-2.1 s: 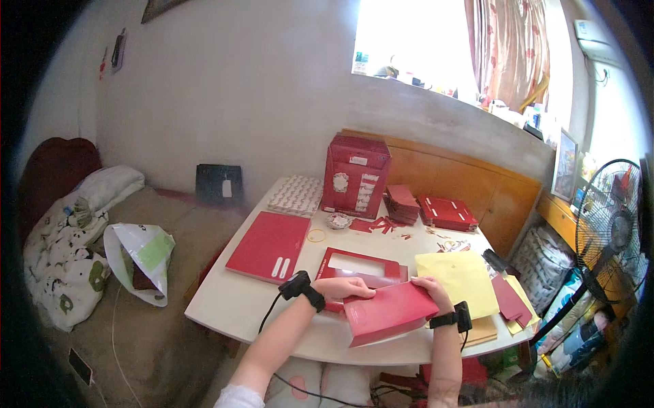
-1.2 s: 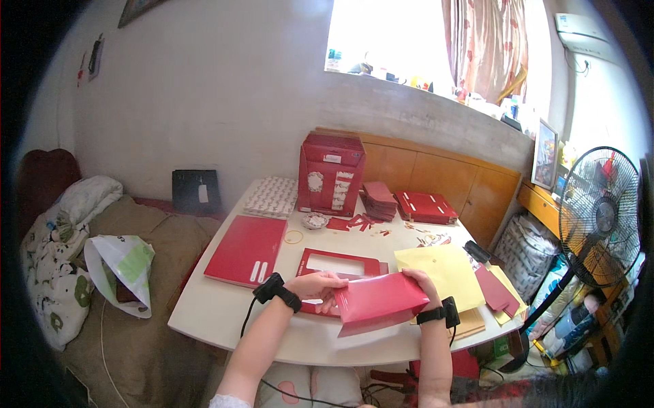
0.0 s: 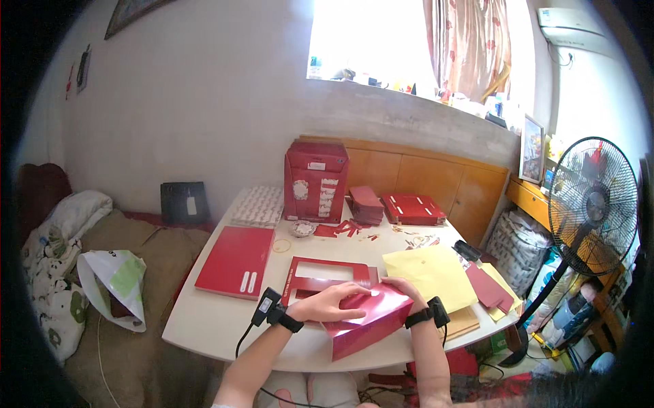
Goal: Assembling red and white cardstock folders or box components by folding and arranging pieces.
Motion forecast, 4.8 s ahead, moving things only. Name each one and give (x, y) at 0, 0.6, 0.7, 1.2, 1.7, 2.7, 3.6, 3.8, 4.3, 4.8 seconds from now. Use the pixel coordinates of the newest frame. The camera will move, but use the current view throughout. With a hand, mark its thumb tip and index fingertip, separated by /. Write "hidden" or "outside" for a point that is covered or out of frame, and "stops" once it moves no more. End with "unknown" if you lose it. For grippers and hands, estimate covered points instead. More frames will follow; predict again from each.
red cardstock sheet: (368, 317) (350, 287) (346, 285) (345, 280) (344, 281) (348, 309) (353, 319) (352, 318) (355, 316) (357, 310)
left hand: (363, 314)/(370, 293) (348, 275)/(361, 283) (342, 271)/(355, 278) (341, 266)/(353, 272) (328, 261)/(348, 264) (338, 269)/(346, 279) (352, 282)/(356, 285) (347, 276)/(353, 284) (342, 271)/(352, 286) (339, 269)/(348, 283)
right hand: (384, 277)/(376, 283) (390, 271)/(375, 261) (389, 273)/(375, 259) (353, 300)/(350, 283) (347, 297)/(343, 275) (365, 282)/(357, 286) (367, 278)/(356, 286) (370, 276)/(358, 285) stops

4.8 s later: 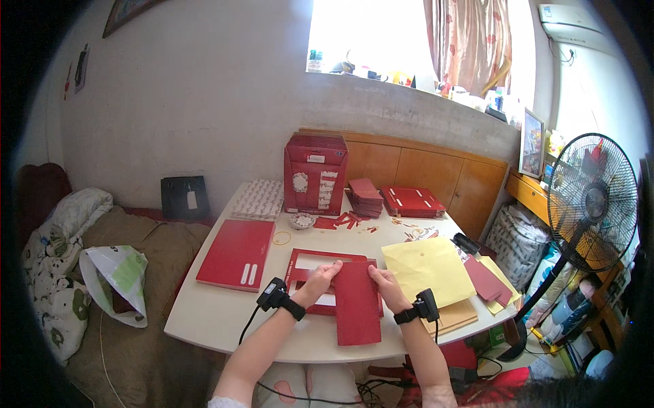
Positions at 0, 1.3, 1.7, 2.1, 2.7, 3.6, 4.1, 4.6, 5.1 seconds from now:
red cardstock sheet: (357, 302) (357, 289) (356, 283) (358, 278) (357, 270) (355, 262) (355, 257) (353, 252) (358, 250)
left hand: (339, 261)/(348, 275) (347, 269)/(350, 282) (343, 266)/(348, 279) (343, 268)/(348, 282) (344, 271)/(348, 285) (342, 266)/(348, 280) (343, 270)/(346, 283) (348, 274)/(351, 278) (343, 268)/(349, 276)

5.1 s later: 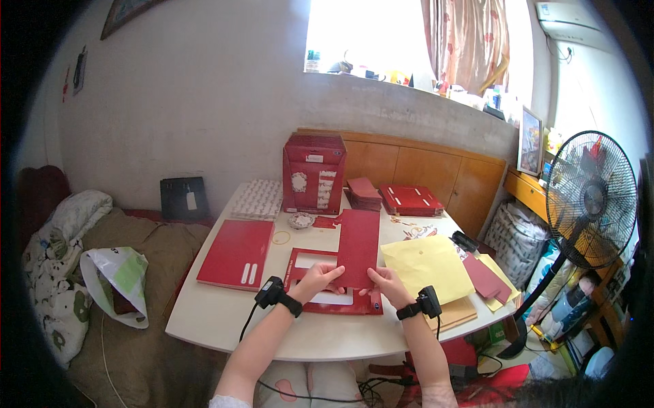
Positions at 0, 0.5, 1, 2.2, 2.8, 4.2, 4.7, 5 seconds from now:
red cardstock sheet: (358, 249) (350, 245) (351, 247) (343, 260) stops
red cardstock sheet with white back: (236, 253) (236, 253) (236, 253) (236, 251) (303, 208) (353, 303) (355, 327) (357, 315)
left hand: (343, 266)/(348, 274) (339, 262)/(344, 273) (341, 269)/(336, 284) (263, 252)/(260, 255) (271, 224)/(275, 226) (316, 275)/(332, 267) (340, 302)/(336, 309) (340, 293)/(342, 300)
right hand: (369, 269)/(360, 276) (368, 269)/(360, 280) (368, 270)/(364, 278) (371, 264)/(373, 264) (390, 253)/(385, 252) (381, 281)/(375, 280) (379, 297)/(370, 300) (386, 265)/(369, 268)

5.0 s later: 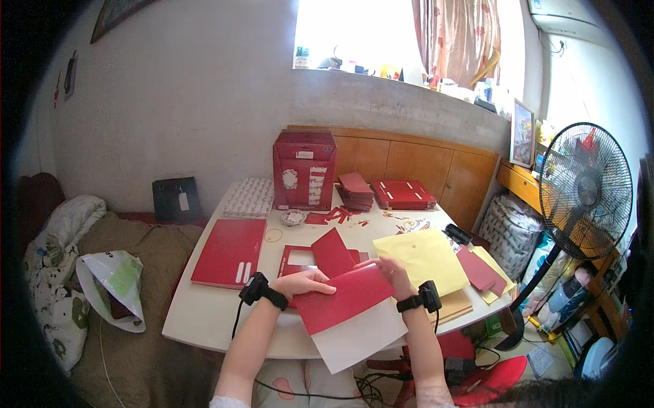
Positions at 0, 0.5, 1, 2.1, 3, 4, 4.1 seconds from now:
red cardstock sheet with white back: (350, 311) (349, 321) (348, 327) (348, 319) (352, 313) stops
left hand: (334, 289)/(336, 297) (344, 285)/(345, 297) (349, 290)/(347, 305) (342, 288)/(339, 300) (335, 285)/(333, 295) (324, 279)/(327, 284) (325, 278)/(327, 283)
right hand: (379, 259)/(362, 264) (361, 277)/(355, 281) (356, 281)/(352, 285) (365, 271)/(359, 275) (372, 264)/(366, 271) (377, 260)/(371, 266) (378, 260)/(371, 266)

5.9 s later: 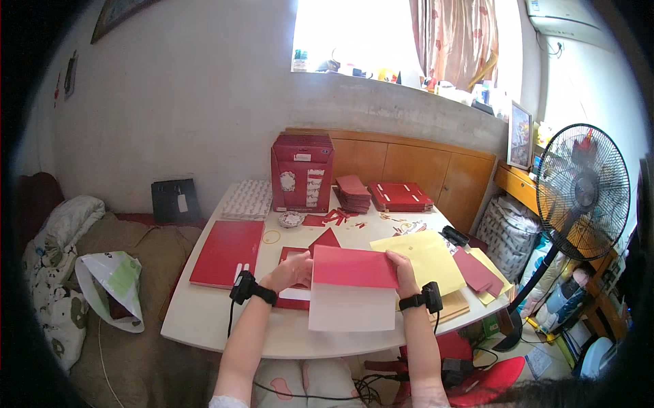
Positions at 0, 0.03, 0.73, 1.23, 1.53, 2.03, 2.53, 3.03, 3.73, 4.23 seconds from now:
red cardstock sheet with white back: (353, 289) (352, 286) (346, 261) (333, 269) (334, 272) (343, 249) (345, 279) (362, 321) (346, 320) (344, 338)
left hand: (311, 261)/(323, 270) (310, 262)/(324, 270) (322, 265)/(326, 255) (302, 239)/(306, 237) (298, 240)/(304, 238) (323, 268)/(325, 260) (315, 271)/(325, 265) (313, 275)/(336, 282) (337, 295)/(337, 300) (351, 288)/(354, 301)
right hand: (388, 251)/(382, 256) (390, 250)/(383, 255) (378, 260)/(372, 252) (366, 279)/(360, 263) (365, 280)/(356, 265) (369, 271)/(364, 259) (372, 274)/(364, 266) (378, 288)/(372, 288) (368, 270)/(362, 274) (354, 286)/(352, 289)

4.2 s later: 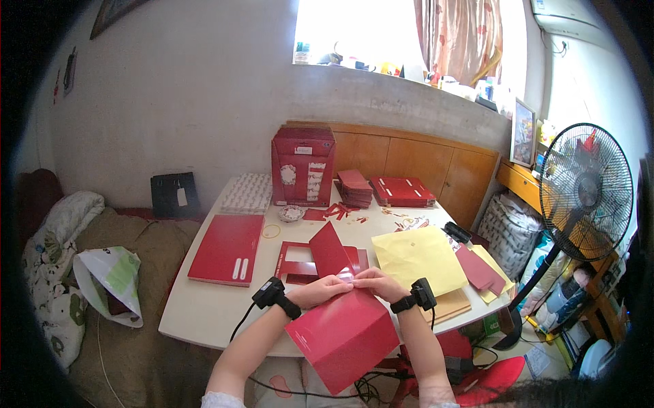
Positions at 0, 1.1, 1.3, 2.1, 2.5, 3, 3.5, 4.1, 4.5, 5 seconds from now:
red cardstock sheet with white back: (343, 336) (346, 330) (342, 331) (340, 336) (342, 333) (346, 332) (350, 331) (354, 332) stops
left hand: (351, 285)/(353, 298) (346, 291)/(343, 304) (349, 290)/(347, 305) (348, 301)/(340, 310) (342, 299)/(334, 307) (339, 299)/(333, 306) (342, 301)/(337, 305) (340, 300)/(336, 303) (339, 295)/(333, 299) (338, 291)/(332, 297)
right hand: (354, 283)/(352, 286) (360, 276)/(356, 282) (360, 272)/(355, 278) (351, 297)/(352, 300) (353, 291)/(354, 294) (353, 297)/(353, 298) (353, 301)/(353, 302) (350, 300)/(348, 299) (352, 296)/(353, 295) (351, 293)/(352, 293)

